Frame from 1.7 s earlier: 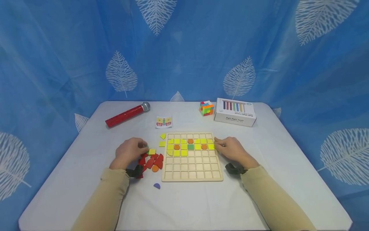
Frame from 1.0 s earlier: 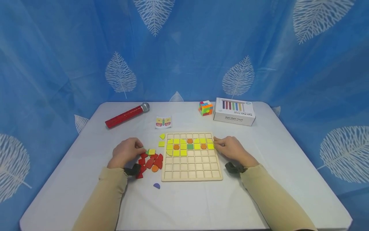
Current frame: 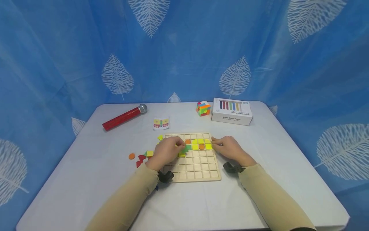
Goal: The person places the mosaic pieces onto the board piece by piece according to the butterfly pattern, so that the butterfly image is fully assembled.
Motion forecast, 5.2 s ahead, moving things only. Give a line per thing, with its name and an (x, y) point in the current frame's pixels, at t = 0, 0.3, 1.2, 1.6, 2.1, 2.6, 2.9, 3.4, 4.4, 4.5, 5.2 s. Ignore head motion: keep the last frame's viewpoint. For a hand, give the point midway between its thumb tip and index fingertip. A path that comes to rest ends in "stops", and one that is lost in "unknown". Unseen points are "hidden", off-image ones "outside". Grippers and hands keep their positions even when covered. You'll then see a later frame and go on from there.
yellow square tile: (150, 153) (150, 153) (150, 153) (150, 153) (151, 153) (160, 150) (178, 153) (196, 152) stops
left hand: (185, 149) (190, 152) (159, 142) (149, 150) (151, 154) (159, 150) (179, 151) (194, 151) (171, 140) (161, 139) (160, 146)

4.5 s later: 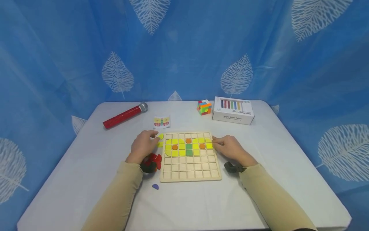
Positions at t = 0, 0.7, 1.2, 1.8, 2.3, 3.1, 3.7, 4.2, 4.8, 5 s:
yellow square tile: (160, 144) (160, 145) (160, 141) (203, 151) stops
yellow quarter-circle tile: (161, 136) (161, 136) (161, 136) (161, 136) (161, 136) (161, 136) (161, 137) (190, 144) (211, 150) (211, 151)
left hand: (161, 138) (160, 145) (162, 140) (203, 148) (204, 150) (160, 134) (161, 136) (191, 143) (212, 150) (211, 152)

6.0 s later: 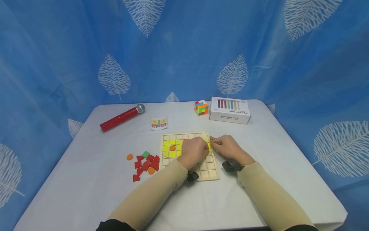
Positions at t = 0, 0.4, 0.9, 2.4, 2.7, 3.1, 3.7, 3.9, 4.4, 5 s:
red quarter-circle tile: (140, 158) hidden hidden (166, 161) stops
red square tile: (150, 158) (150, 158) (150, 158) (150, 158) (150, 158) (150, 158) (150, 158) (151, 158) (150, 156) (157, 153)
left hand: (208, 154) (162, 144) (141, 157) (166, 165) (162, 160) (146, 154) (148, 160) (150, 159) (151, 159) (157, 154)

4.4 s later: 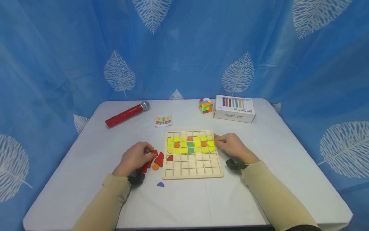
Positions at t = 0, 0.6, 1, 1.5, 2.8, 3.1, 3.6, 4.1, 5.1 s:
red square tile: (155, 153) (162, 150) (176, 157) stops
red square tile: (158, 160) hidden hidden hidden (158, 160) (157, 161) (168, 154) (183, 156) (185, 158)
left hand: (155, 155) (161, 151) (176, 157) (178, 158) (159, 161) (158, 159) (166, 153) (181, 155) (154, 143)

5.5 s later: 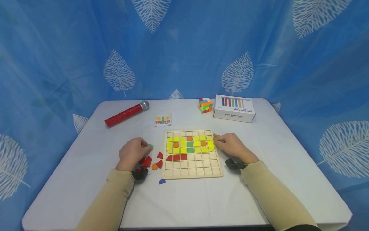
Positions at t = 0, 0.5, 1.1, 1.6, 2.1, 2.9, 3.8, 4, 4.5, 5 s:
green square tile: (150, 147) (153, 147) (182, 155) (191, 155) stops
orange round tile: (133, 152) (133, 152) (133, 152) (133, 152) (133, 152) hidden (135, 151) (140, 151) stops
red square tile: (142, 160) (142, 160) (142, 160) (142, 160) (142, 160) (142, 160) (142, 160) (142, 160) (143, 159) (153, 149)
left hand: (149, 149) (152, 146) (182, 154) (191, 154) (191, 158) (154, 150) (135, 156) (140, 155) (142, 162) (152, 150)

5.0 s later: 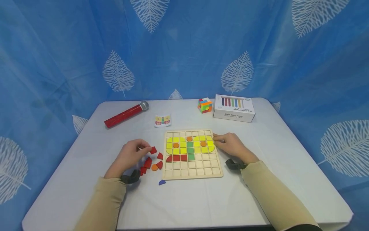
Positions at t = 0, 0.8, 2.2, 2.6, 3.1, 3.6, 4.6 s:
red square tile: (153, 150) (197, 155) (198, 157) (198, 157) (198, 157) (198, 157) hidden
red square tile: (148, 165) hidden (149, 165) (150, 163) (151, 161) (163, 154) (206, 155)
left hand: (152, 150) (197, 154) (147, 165) (150, 165) (149, 160) (164, 152) (205, 154)

